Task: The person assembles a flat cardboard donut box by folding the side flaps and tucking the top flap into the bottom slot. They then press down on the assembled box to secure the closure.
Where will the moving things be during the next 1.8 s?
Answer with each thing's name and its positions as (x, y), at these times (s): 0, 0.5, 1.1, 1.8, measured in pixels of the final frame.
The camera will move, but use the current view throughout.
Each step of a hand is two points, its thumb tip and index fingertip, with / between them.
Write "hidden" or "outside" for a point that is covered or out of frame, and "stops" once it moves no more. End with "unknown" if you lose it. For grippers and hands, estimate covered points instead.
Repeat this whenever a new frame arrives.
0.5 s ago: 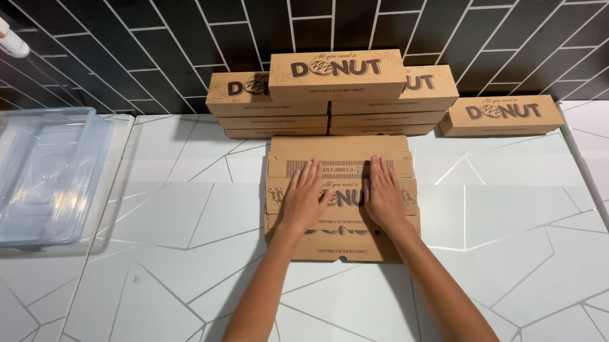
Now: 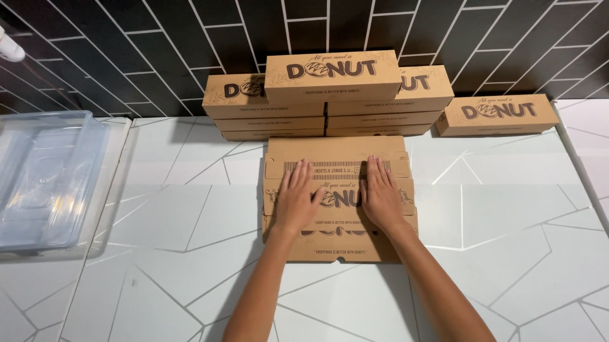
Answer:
right hand: (361, 181)/(369, 159) (331, 191)/(332, 167) (346, 185)/(354, 164) (343, 183)/(352, 163)

